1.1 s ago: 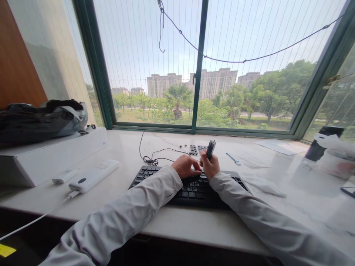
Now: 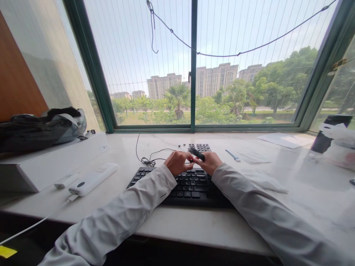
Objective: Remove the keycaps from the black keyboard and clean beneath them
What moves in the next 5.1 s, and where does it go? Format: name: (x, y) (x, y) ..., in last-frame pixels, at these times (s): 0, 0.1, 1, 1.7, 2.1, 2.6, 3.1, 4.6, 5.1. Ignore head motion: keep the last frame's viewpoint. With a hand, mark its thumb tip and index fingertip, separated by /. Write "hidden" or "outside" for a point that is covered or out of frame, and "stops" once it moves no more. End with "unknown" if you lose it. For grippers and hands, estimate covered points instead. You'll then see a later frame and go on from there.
black keycap puller tool: (197, 154) (198, 154) (217, 151) stops
black keycap: (190, 158) (190, 158) (177, 137) hidden hidden hidden hidden hidden (171, 145)
left hand: (194, 163)/(194, 160) (194, 163)/(195, 159) (178, 138)/(178, 138) (182, 145)/(181, 144) (182, 145)/(181, 145) (182, 145)/(179, 144) (181, 147)/(177, 145) (172, 146)/(172, 144) (172, 146)/(173, 144)
right hand: (193, 159)/(197, 165) (193, 159)/(197, 164) (221, 154)/(222, 153) stops

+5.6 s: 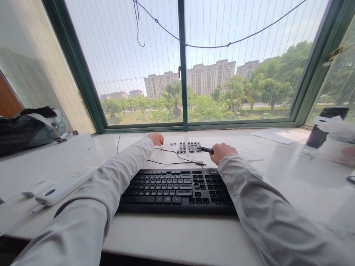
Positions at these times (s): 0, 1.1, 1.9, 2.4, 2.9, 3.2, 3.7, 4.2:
black keycap puller tool: (207, 150) (208, 150) (207, 138) (201, 147) (200, 149) stops
left hand: (161, 145)/(162, 143) (158, 148)/(159, 143) (184, 167)/(181, 168) (187, 178)/(185, 175) (189, 176)/(187, 175) (188, 177)/(187, 175) (188, 177)/(186, 175) (190, 174)/(190, 174)
right hand: (212, 154)/(214, 154) (211, 155)/(214, 153) (193, 136)/(194, 147) (189, 143)/(194, 155) (188, 145)/(193, 157) (187, 146)/(192, 159) (190, 145)/(193, 157) (190, 142)/(192, 157)

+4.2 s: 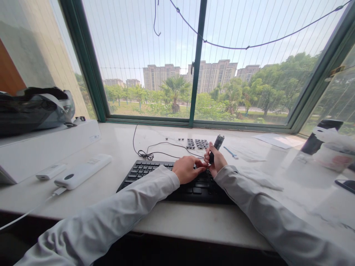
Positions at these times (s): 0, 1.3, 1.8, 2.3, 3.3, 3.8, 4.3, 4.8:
black keycap puller tool: (217, 146) hidden (211, 148) (208, 150) (204, 154) (217, 146) stops
black keycap: hidden hidden hidden (203, 163) (193, 152) (177, 142) stops
left hand: (206, 169)/(204, 168) (202, 173)/(200, 169) (202, 172)/(202, 169) (202, 165)/(200, 163) (194, 155)/(192, 150) (178, 144)/(175, 141) (180, 142)/(179, 139) (180, 142)/(178, 139)

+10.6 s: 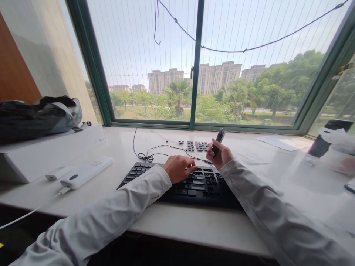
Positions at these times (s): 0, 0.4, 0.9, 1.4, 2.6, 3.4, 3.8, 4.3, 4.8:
black keycap puller tool: (219, 141) (213, 148) (223, 144) (215, 153) (210, 154) stops
left hand: (198, 168)/(193, 169) (205, 171)/(199, 170) (204, 176)/(199, 173) (204, 177)/(200, 175) (199, 173)/(196, 174) (198, 174)/(194, 175) (201, 179)/(200, 174) (200, 174)/(198, 174) (196, 173)/(197, 174)
right hand: (215, 135)/(212, 148) (208, 140)/(209, 150) (216, 137)/(217, 149) (208, 145)/(209, 156) (199, 148)/(203, 158) (200, 149)/(205, 158) (199, 149)/(206, 161) (197, 150)/(205, 158) (196, 151)/(204, 158)

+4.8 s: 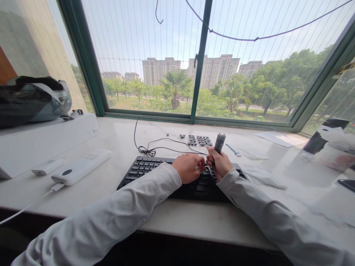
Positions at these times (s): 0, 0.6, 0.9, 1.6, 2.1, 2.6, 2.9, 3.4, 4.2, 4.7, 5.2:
black keycap puller tool: (219, 146) (220, 147) (223, 147) (217, 147) (216, 150) (218, 150) (218, 150) (215, 152) (209, 155) (223, 146) (237, 141)
left hand: (203, 168)/(203, 169) (204, 168)/(203, 168) (204, 166)/(202, 167) (200, 169)/(200, 169) (208, 175)/(204, 169) (210, 175)/(204, 171) (210, 174)/(204, 171) (208, 174)/(205, 171) (205, 171)/(203, 169) (212, 169)/(207, 168) (213, 161)/(207, 162)
right hand: (204, 146)/(211, 153) (206, 144)/(213, 154) (210, 142)/(215, 153) (205, 145)/(210, 153) (203, 150)/(210, 160) (205, 150)/(210, 163) (205, 150)/(210, 162) (203, 152)/(207, 163) (200, 154)/(205, 163) (210, 144)/(214, 156) (228, 135)/(228, 148)

